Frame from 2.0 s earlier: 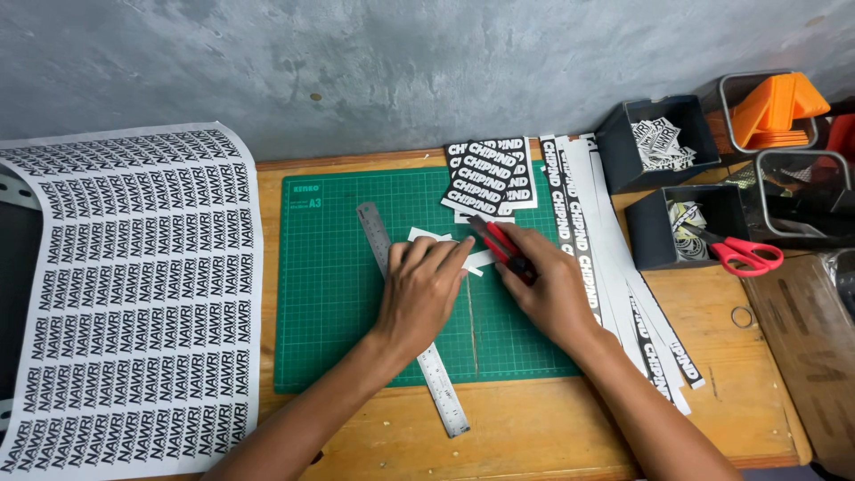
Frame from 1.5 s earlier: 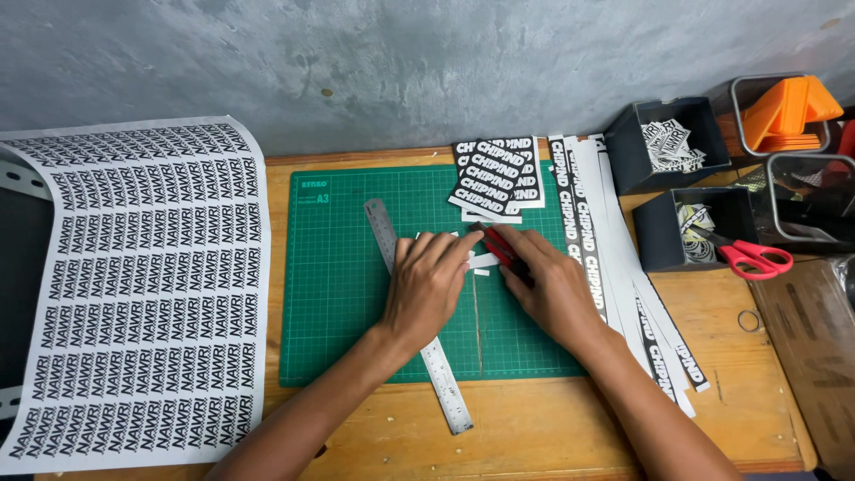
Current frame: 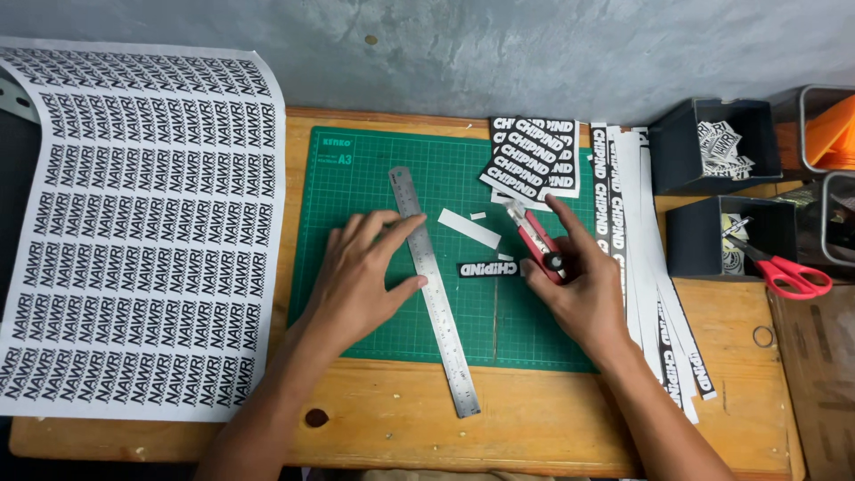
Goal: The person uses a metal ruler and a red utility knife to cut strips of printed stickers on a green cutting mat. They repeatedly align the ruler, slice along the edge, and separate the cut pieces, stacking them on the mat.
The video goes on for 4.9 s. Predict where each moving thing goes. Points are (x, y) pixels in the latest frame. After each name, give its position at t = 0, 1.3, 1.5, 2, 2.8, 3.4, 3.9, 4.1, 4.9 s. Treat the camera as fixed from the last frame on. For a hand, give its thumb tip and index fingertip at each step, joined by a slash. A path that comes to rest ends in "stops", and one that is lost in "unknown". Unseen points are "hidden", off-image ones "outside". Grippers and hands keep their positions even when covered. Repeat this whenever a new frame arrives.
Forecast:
metal ruler: (434, 291) (447, 291) (447, 291) (447, 288) (446, 279) stops
red utility knife: (537, 242) (474, 271) (479, 267) (487, 265) (487, 265) (486, 265) (498, 260) (502, 292) (466, 314)
left hand: (414, 285)/(420, 223) (465, 331)/(435, 226) (465, 328)/(439, 225) (465, 322)/(442, 224) (465, 312)/(441, 215) (465, 311)/(441, 213) (463, 317)/(447, 277) (465, 340)/(449, 277) (438, 318)/(448, 293)
right hand: (528, 268)/(550, 201) (467, 294)/(483, 228) (475, 290)/(496, 223) (480, 287)/(495, 230) (481, 289)/(495, 231) (481, 288)/(493, 231) (490, 281)/(497, 239) (499, 316)/(501, 270) (468, 346)/(475, 296)

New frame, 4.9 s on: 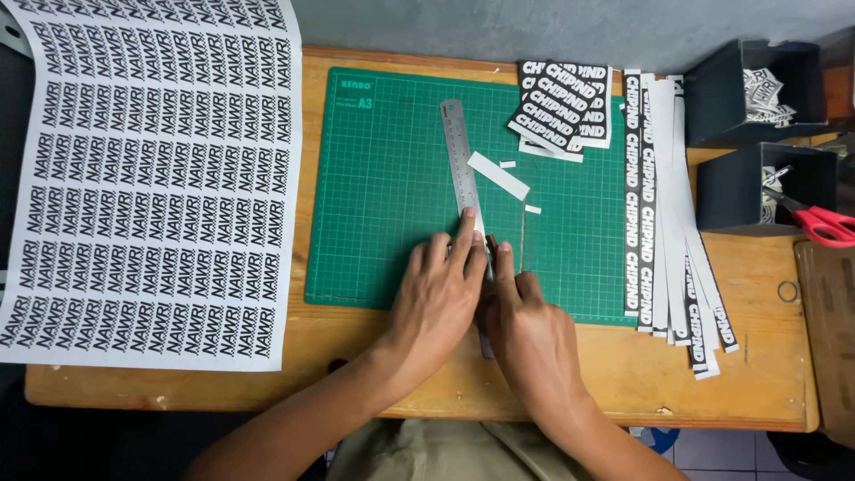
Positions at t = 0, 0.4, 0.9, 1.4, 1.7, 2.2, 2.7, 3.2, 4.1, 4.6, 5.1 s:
metal ruler: (472, 228) (473, 229) (474, 231) (464, 235) (451, 238) stops
red utility knife: (494, 265) (497, 284) (533, 229) (541, 244) (533, 252) (523, 252) (526, 253) (567, 231) (822, 257) (788, 253) (575, 213)
single CHIPIND sticker: hidden hidden hidden hidden (467, 247) (463, 250) (459, 240) (496, 192) (790, 172) (780, 187) (780, 187)
left hand: (467, 268)/(477, 242) (487, 284)/(478, 237) (511, 300)/(490, 213) (497, 306)/(480, 201) (496, 289)/(469, 207) (467, 253)/(468, 228) (474, 250)/(482, 243) (488, 236)/(525, 197) (708, 242)/(834, 196) (656, 230)/(738, 173) (490, 216)/(500, 174)
right hand: (496, 298)/(505, 246) (504, 320)/(512, 266) (534, 256)/(524, 205) (548, 261)/(532, 230) (542, 264)/(520, 236) (533, 266)/(515, 238) (533, 264)/(506, 240) (569, 241)/(548, 203) (799, 265)/(844, 229) (773, 270)/(799, 214) (580, 230)/(573, 197)

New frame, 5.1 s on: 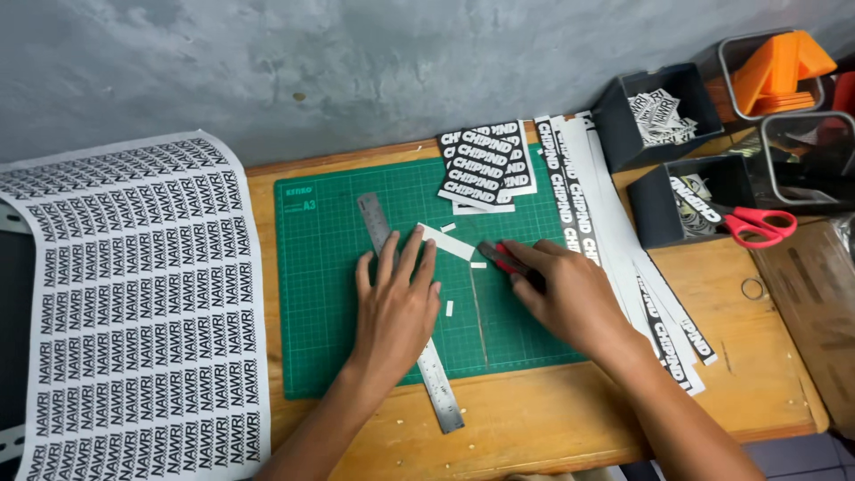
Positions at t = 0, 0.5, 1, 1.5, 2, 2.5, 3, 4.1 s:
red utility knife: (512, 265) (503, 277) (492, 272) (509, 257) (508, 265) (486, 294) (509, 244) (451, 266)
single CHIPIND sticker: (446, 242) (446, 250) (440, 270) (442, 292) (452, 302) (460, 316) (476, 241) (421, 300)
left hand: (432, 285)/(431, 246) (430, 286)/(433, 254) (426, 284)/(440, 279) (426, 280)/(443, 279) (437, 292)/(453, 292) (402, 290)/(417, 244) (402, 295)/(409, 271) (424, 359)/(408, 257)
right hand: (518, 281)/(509, 249) (504, 291)/(493, 257) (501, 284)/(489, 264) (503, 280)/(510, 256) (484, 294)/(489, 257) (490, 318)/(467, 274) (507, 262)/(510, 219) (447, 294)/(439, 240)

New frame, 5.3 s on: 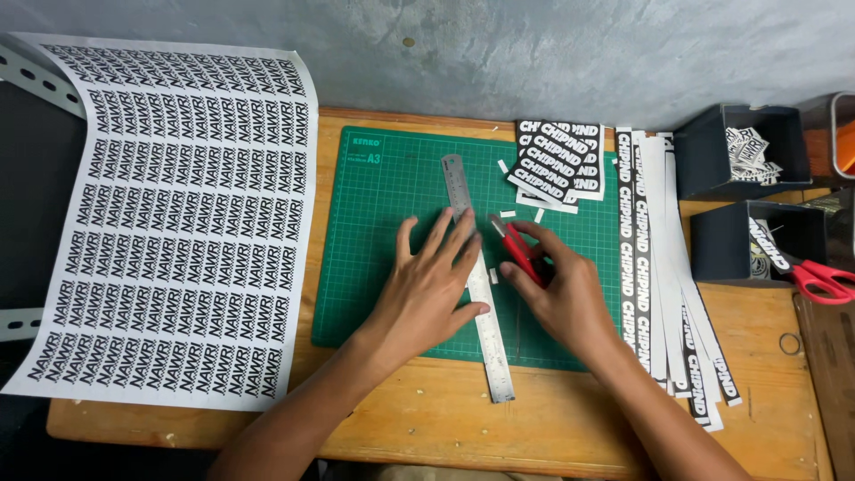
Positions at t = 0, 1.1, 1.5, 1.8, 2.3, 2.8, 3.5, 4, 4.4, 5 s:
metal ruler: (477, 278) (483, 266) (484, 267) (484, 268) (486, 265) (488, 264) (483, 270) (480, 277) (479, 279) (473, 280)
red utility knife: (521, 251) (530, 268) (531, 271) (530, 270) (530, 271) (532, 269) (536, 284) (523, 302) (512, 300) (497, 300)
left hand: (485, 311)/(477, 240) (506, 315)/(488, 243) (499, 346)/(477, 233) (502, 340)/(477, 232) (504, 336)/(483, 232) (506, 337)/(487, 238) (502, 342)/(484, 287) (502, 345)/(485, 293) (499, 346)/(482, 297) (472, 340)/(485, 294)
right hand: (504, 270)/(514, 226) (519, 284)/(526, 251) (520, 286)/(525, 252) (520, 286)/(525, 252) (519, 287)/(525, 251) (520, 287)/(526, 251) (532, 303)/(530, 259) (521, 324)/(525, 279) (520, 326)/(512, 278) (506, 331)/(505, 277)

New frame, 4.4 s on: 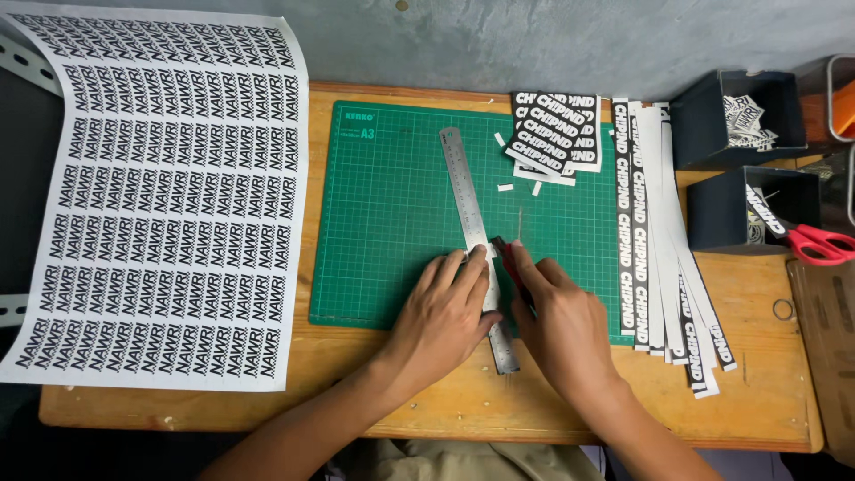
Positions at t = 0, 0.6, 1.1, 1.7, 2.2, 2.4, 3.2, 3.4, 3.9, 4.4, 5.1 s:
red utility knife: (513, 271) (497, 272) (525, 285) (503, 270) (525, 281) (524, 280) (519, 279) (518, 281) (515, 273) (514, 271) (500, 275)
left hand: (500, 318)/(483, 269) (473, 312)/(486, 265) (500, 318)/(484, 267) (492, 320)/(483, 268) (493, 318)/(480, 267) (495, 320)/(493, 247) (494, 324)/(481, 248) (495, 325)/(481, 249) (494, 326)/(478, 256) (495, 327)/(478, 256) (496, 318)/(485, 250)
right hand: (521, 296)/(513, 249) (507, 303)/(505, 248) (530, 308)/(529, 259) (522, 300)/(506, 255) (528, 305)/(520, 259) (532, 300)/(521, 257) (527, 300)/(514, 256) (526, 299)/(512, 256) (524, 293)/(512, 251) (523, 296)/(513, 250) (514, 305)/(505, 252)

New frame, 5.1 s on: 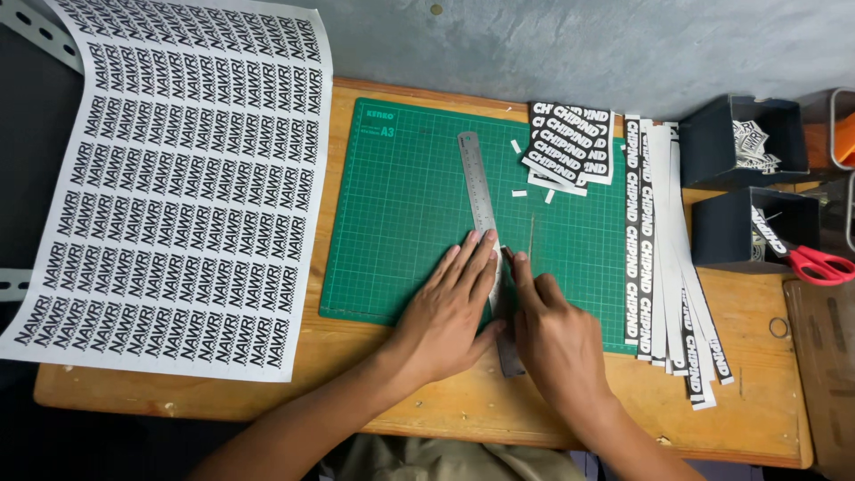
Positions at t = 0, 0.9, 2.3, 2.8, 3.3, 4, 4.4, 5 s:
metal ruler: (490, 254) (490, 255) (474, 265) stops
red utility knife: (512, 278) (511, 278) (536, 273) (538, 284) (535, 282) (605, 278) (775, 303) (852, 310)
single CHIPIND sticker: hidden hidden hidden hidden hidden (556, 227) (785, 228) (823, 224)
left hand: (508, 320)/(500, 252) (507, 320)/(498, 253) (505, 331)/(491, 260) (502, 326)/(491, 261) (503, 322)/(491, 259) (582, 332)/(596, 238) (754, 343)/(824, 256) (749, 319)/(846, 231)
right hand: (524, 309)/(519, 255) (521, 312)/(519, 258) (541, 295)/(534, 251) (545, 306)/(535, 284) (538, 303)/(539, 298) (588, 296)/(595, 249) (751, 311)/(793, 274) (828, 327)/outside

